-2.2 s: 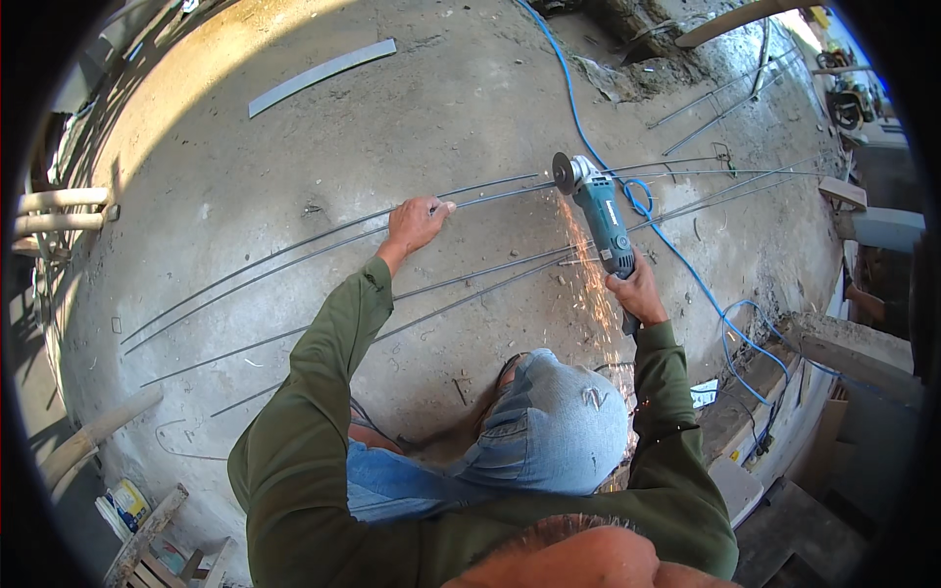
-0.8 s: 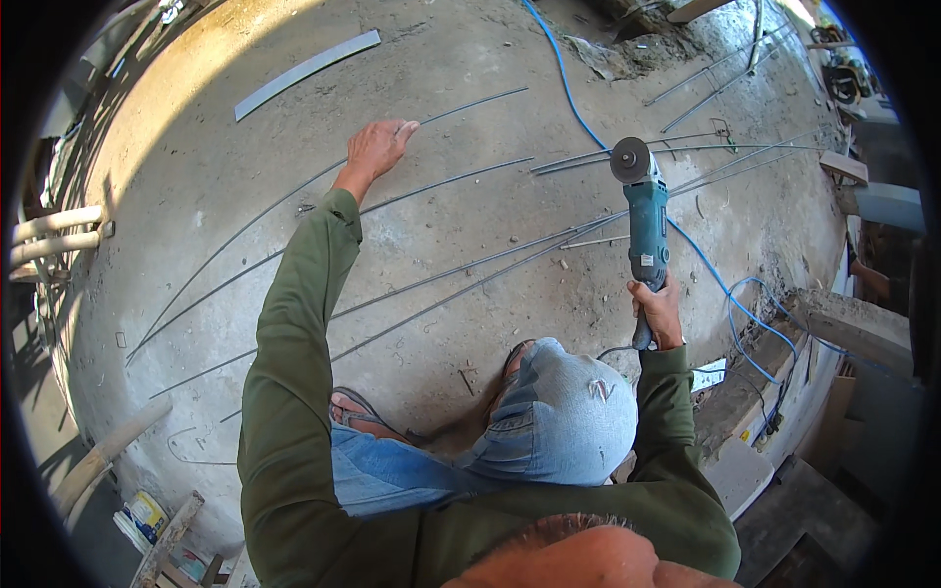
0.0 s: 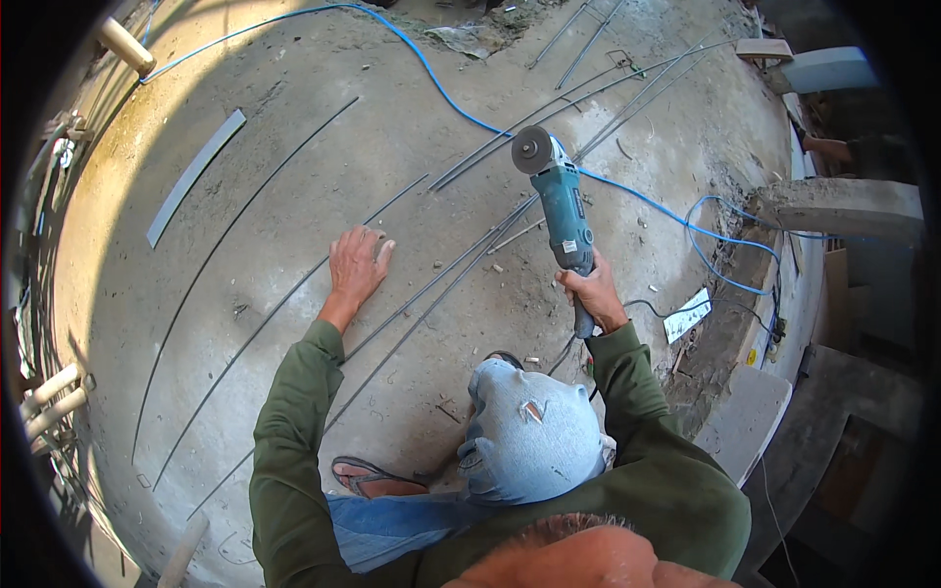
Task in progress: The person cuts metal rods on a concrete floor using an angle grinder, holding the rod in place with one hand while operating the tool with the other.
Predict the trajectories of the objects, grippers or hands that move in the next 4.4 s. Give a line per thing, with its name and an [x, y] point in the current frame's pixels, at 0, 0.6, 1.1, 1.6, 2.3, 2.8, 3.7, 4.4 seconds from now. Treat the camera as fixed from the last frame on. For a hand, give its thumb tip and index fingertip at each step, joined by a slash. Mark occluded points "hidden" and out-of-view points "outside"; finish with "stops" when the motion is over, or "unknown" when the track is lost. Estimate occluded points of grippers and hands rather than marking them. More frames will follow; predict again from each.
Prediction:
teal angle grinder: [562, 210] [613, 236] [620, 252] [619, 254] [618, 260] [590, 247] [522, 223] [516, 208]
thin metal rod: [566, 106] [566, 106] [566, 106] [565, 100] [529, 113] [425, 180] [344, 265] [263, 326]
left hand: [388, 247]/[379, 237] [465, 191]/[459, 183] [452, 163]/[450, 162] [459, 167]/[454, 170] [433, 171]/[432, 168] [270, 314]/[270, 306] [309, 309]/[308, 299] [218, 400]/[215, 397]
right hand: [559, 276]/[567, 250] [600, 294]/[609, 279] [609, 305]/[616, 288] [608, 309]/[615, 291] [606, 315]/[614, 296] [584, 309]/[592, 291] [538, 286]/[545, 267] [520, 277]/[527, 259]

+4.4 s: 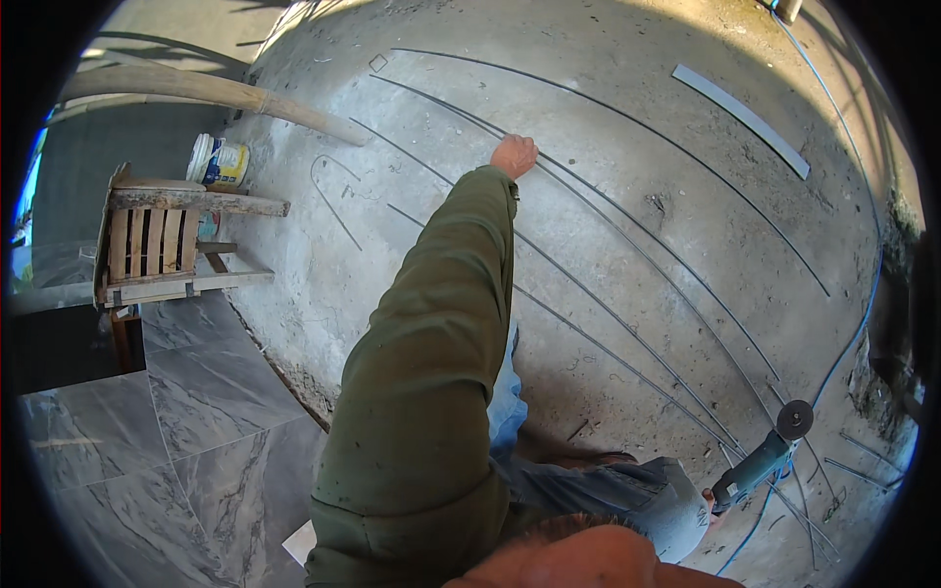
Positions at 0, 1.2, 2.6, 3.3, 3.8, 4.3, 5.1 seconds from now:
teal angle grinder: [759, 463] [758, 452] [771, 443] [768, 442] [765, 441] [751, 457] [730, 493]
thin metal rod: [647, 231] [651, 240] [587, 216] [589, 216] [589, 218] [588, 232] [613, 239]
left hand: [532, 163]/[533, 158] [611, 207]/[617, 203] [522, 168]/[527, 165] [516, 161]/[520, 157] [517, 162]/[523, 158] [504, 160]/[514, 152] [718, 297]/[720, 289]
right hand: [708, 477]/[717, 477] [710, 471]/[719, 471] [716, 452]/[724, 454] [718, 452]/[725, 454] [718, 459]/[724, 461] [702, 482]/[715, 482] [682, 510]/[692, 508]

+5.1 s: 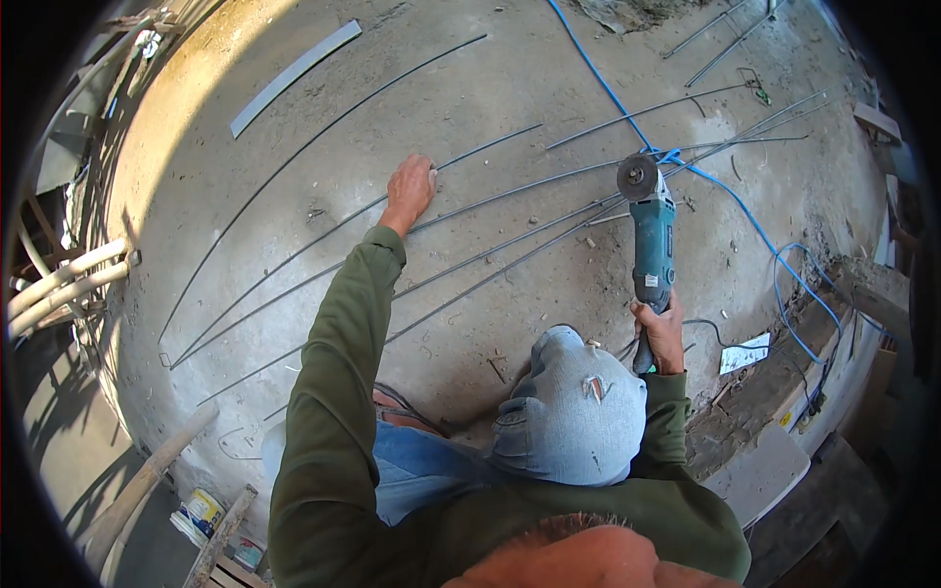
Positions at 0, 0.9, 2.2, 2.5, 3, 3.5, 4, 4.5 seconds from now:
teal angle grinder: [651, 240] [657, 218] [646, 234] [637, 234] [622, 220] [621, 214] stops
thin metal rod: [332, 231] [348, 240] [347, 251] [356, 247] stops
thin metal rod: [335, 268] [335, 268] [335, 268] [360, 256] stops
left hand: [436, 175]/[431, 170] [466, 194]/[458, 180] [450, 201]/[447, 199] [464, 211]/[453, 205] stops
right hand: [635, 307]/[645, 290] [640, 276]/[649, 271] [637, 302]/[648, 281] [635, 299]/[646, 271] [636, 283]/[646, 242] [632, 278]/[642, 240] stops

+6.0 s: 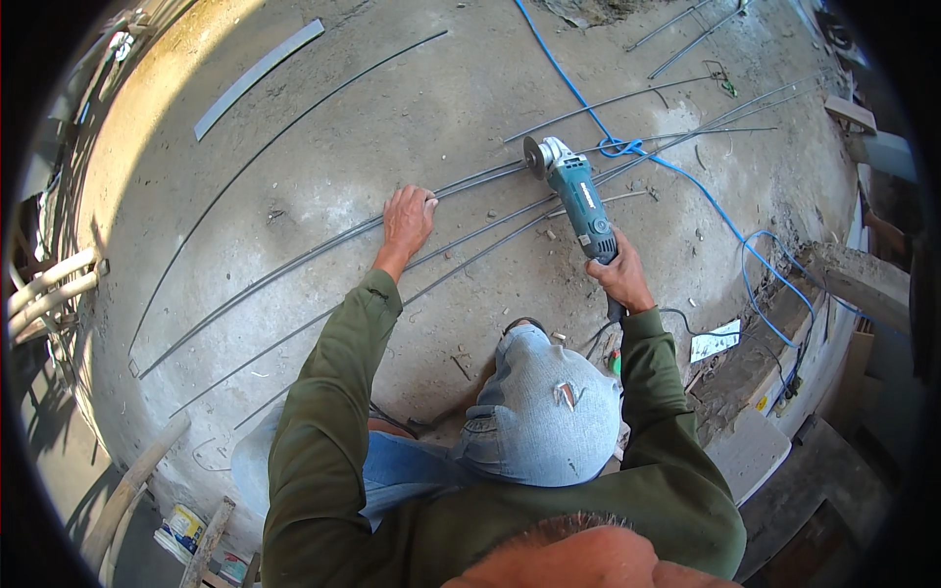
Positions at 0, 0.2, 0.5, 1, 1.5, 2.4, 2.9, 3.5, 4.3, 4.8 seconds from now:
thin metal rod: [321, 250] [320, 250] [319, 249] [316, 248] [312, 249] [306, 251] [301, 251] stops

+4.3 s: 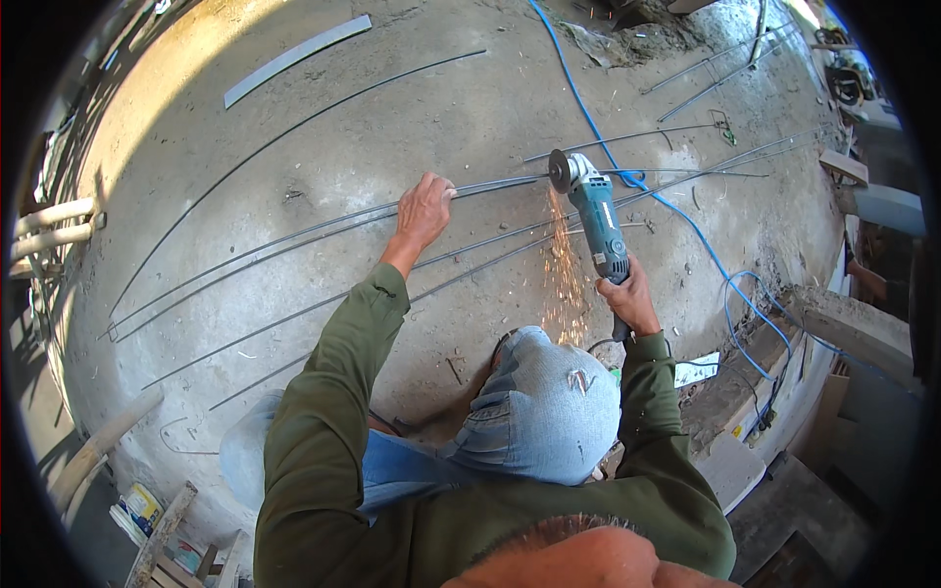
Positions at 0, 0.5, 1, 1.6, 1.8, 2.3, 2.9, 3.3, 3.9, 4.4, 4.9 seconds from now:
teal angle grinder: [595, 216] [595, 215] [594, 211] [594, 212] [594, 211] [595, 212] [593, 220] [631, 241] [631, 249] [632, 247] [599, 217]
thin metal rod: [309, 231] [309, 229] [310, 228] [310, 230] [310, 230] [311, 233] [310, 212] [310, 212] [291, 127] [276, 148] [276, 148]
thin metal rod: [432, 260] [432, 260] [432, 260] [432, 260] [432, 260] [432, 260] [432, 260] [432, 260] [432, 260] [432, 260] [379, 280]
left hand: [452, 193]/[448, 190] [451, 192]/[448, 188] [452, 191]/[448, 189] [450, 191]/[448, 189] [450, 191]/[447, 189] [449, 192]/[448, 191] [439, 167]/[437, 168] [452, 165]/[446, 166] [413, 82]/[405, 74] [418, 275]/[409, 264] [406, 280]/[404, 271]
right hand: [600, 283]/[608, 251] [600, 282]/[608, 251] [599, 278]/[607, 247] [599, 279]/[607, 247] [599, 279]/[607, 247] [599, 278]/[608, 247] [592, 286]/[602, 261] [611, 297]/[623, 283] [611, 302]/[623, 286] [612, 299]/[623, 294] [592, 274]/[600, 273]

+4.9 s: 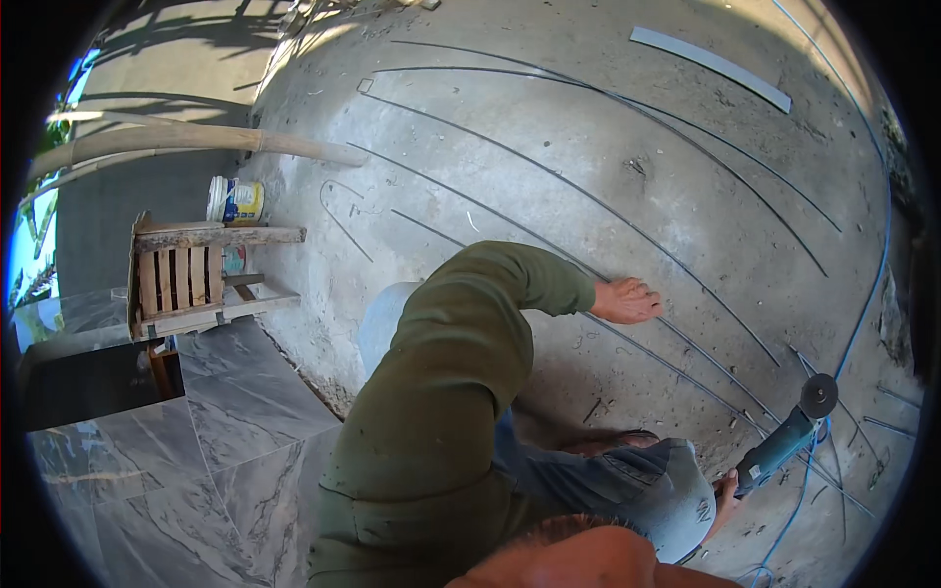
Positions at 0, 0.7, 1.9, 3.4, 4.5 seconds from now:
thin metal rod: [625, 293] [650, 265] [658, 243] stops
left hand: [640, 315]/[645, 308] [656, 281]/[676, 281] [656, 243]/[669, 246] [651, 241]/[657, 237] [643, 236]/[662, 233]

